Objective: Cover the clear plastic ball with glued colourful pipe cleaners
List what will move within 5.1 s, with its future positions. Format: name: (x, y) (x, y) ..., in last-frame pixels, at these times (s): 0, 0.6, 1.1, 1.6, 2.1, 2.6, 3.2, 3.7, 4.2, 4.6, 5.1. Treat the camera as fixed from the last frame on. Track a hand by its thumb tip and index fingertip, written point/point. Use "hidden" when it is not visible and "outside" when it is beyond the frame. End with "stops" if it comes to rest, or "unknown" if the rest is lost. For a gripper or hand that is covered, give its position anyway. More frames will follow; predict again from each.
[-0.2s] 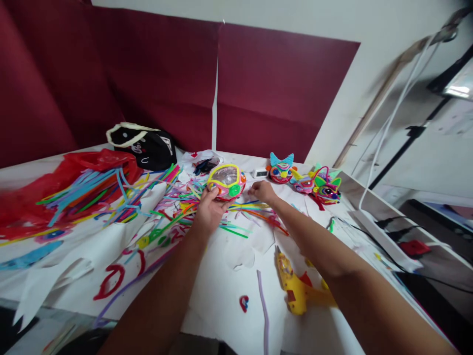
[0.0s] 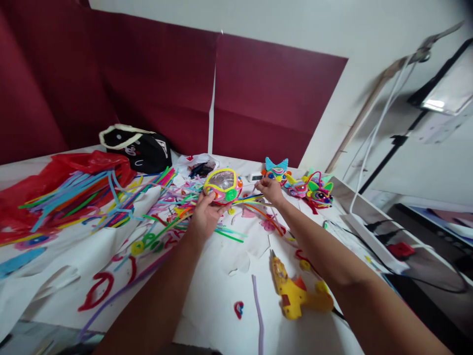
clear plastic ball decorated with pipe cleaners: (222, 185) (222, 185) (225, 185) (233, 191) (238, 196) (239, 198) (241, 199) stops
left hand: (215, 193)/(212, 189) (215, 192)/(213, 188) (217, 192)/(216, 189) (228, 199)/(220, 190) (235, 204)/(228, 192) (236, 205)/(230, 190) (238, 206)/(230, 190) (239, 207)/(230, 191) stops
right hand: (252, 187)/(254, 183) (274, 201)/(273, 196) (278, 220)/(278, 217) (274, 213)/(275, 210) (268, 214)/(270, 218) (266, 217)/(255, 208) (261, 222)/(249, 205) stops

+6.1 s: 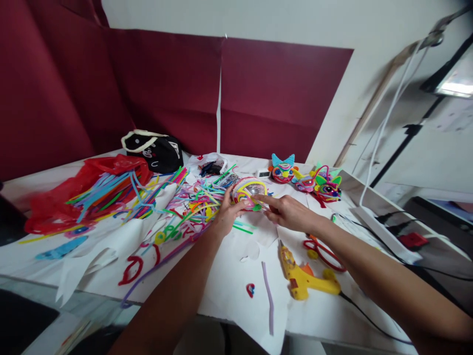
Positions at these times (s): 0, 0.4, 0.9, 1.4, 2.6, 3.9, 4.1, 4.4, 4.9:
clear plastic ball decorated with pipe cleaners: (249, 193) (250, 195) (250, 195) (250, 196) (246, 197) (249, 198) (251, 199) (254, 201) (257, 203)
left hand: (248, 201)/(237, 183) (249, 201)/(238, 183) (245, 199)/(238, 183) (244, 198)/(237, 185) (241, 194)/(238, 184) (243, 195)/(240, 185) (245, 195)/(242, 185) (249, 198)/(246, 189) (252, 201)/(248, 190)
right hand: (267, 212)/(253, 197) (268, 212)/(253, 198) (269, 212)/(252, 197) (270, 212)/(252, 198) (264, 212)/(245, 199) (266, 217)/(248, 198) (268, 220)/(249, 200) (273, 224)/(254, 204) (277, 227)/(257, 207)

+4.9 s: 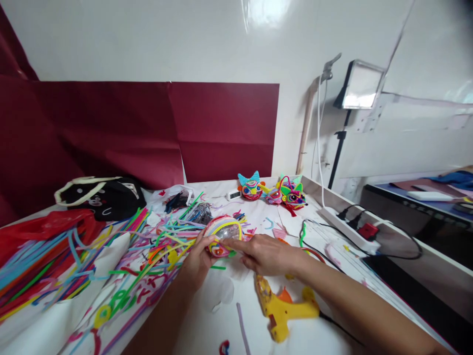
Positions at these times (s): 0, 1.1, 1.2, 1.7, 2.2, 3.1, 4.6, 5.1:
right hand: (245, 260)/(222, 242) (247, 256)/(226, 243) (247, 255)/(226, 243) (243, 253)/(228, 246) (248, 249)/(228, 245) (249, 252)/(228, 247) (263, 239)/(252, 236) (285, 232)/(278, 228)

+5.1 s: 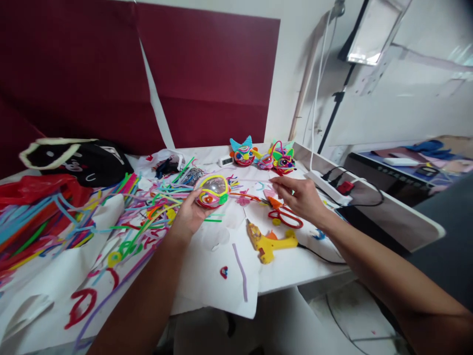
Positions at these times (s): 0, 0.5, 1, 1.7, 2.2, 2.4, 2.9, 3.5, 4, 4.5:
yellow hot glue gun: (264, 245) (264, 245) (262, 240) (241, 212) (236, 213) (237, 213) (237, 212) stops
left hand: (204, 190)/(206, 185) (205, 191)/(208, 185) (206, 191)/(207, 183) (211, 195)/(205, 179) (215, 199)/(206, 180) stops
right hand: (275, 186)/(268, 184) (282, 253)/(266, 241) (274, 245)/(267, 238) (248, 222)/(242, 215) (243, 221)/(239, 217) (245, 222)/(241, 219) (246, 221)/(245, 221) stops

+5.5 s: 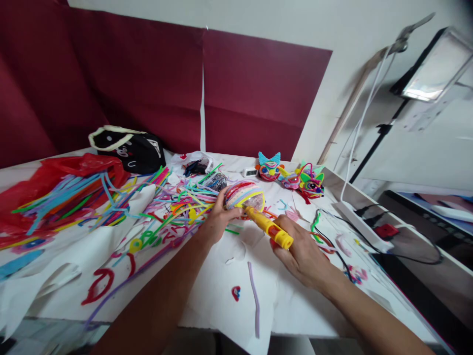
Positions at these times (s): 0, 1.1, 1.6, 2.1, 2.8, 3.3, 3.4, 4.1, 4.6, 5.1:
yellow hot glue gun: (271, 228) (277, 232) (279, 233) (274, 230) (275, 230) (279, 233) (279, 233) (280, 235) (279, 237) (274, 264)
left hand: (244, 211)/(235, 187) (243, 209)/(235, 187) (241, 207)/(235, 188) (244, 209)/(235, 187) (244, 209)/(235, 187) (242, 208)/(236, 188) (241, 207)/(235, 188) (240, 207)/(236, 188) (241, 206)/(238, 188) (235, 200)/(231, 185)
right hand: (275, 239)/(276, 241) (281, 243)/(281, 244) (282, 244)/(285, 247) (278, 239)/(281, 243) (278, 241)/(280, 244) (281, 243)/(284, 246) (281, 243)/(285, 247) (282, 245)/(286, 248) (283, 248)/(283, 248) (281, 272)/(274, 256)

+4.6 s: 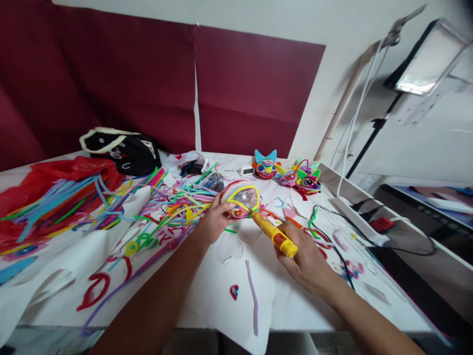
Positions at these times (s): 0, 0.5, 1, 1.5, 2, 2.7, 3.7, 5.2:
clear plastic ball decorated with pipe cleaners: (240, 199) (234, 192) (235, 193) (237, 195) (239, 197) (238, 198) (239, 199) (241, 203)
yellow hot glue gun: (275, 235) (272, 262) (276, 271) stops
right hand: (279, 246)/(279, 246) (278, 269)/(271, 254) (293, 239)/(285, 230) (291, 214)/(291, 216) (265, 212)/(254, 206) (258, 213)/(249, 209) (257, 212)/(245, 208) (259, 217)/(247, 214)

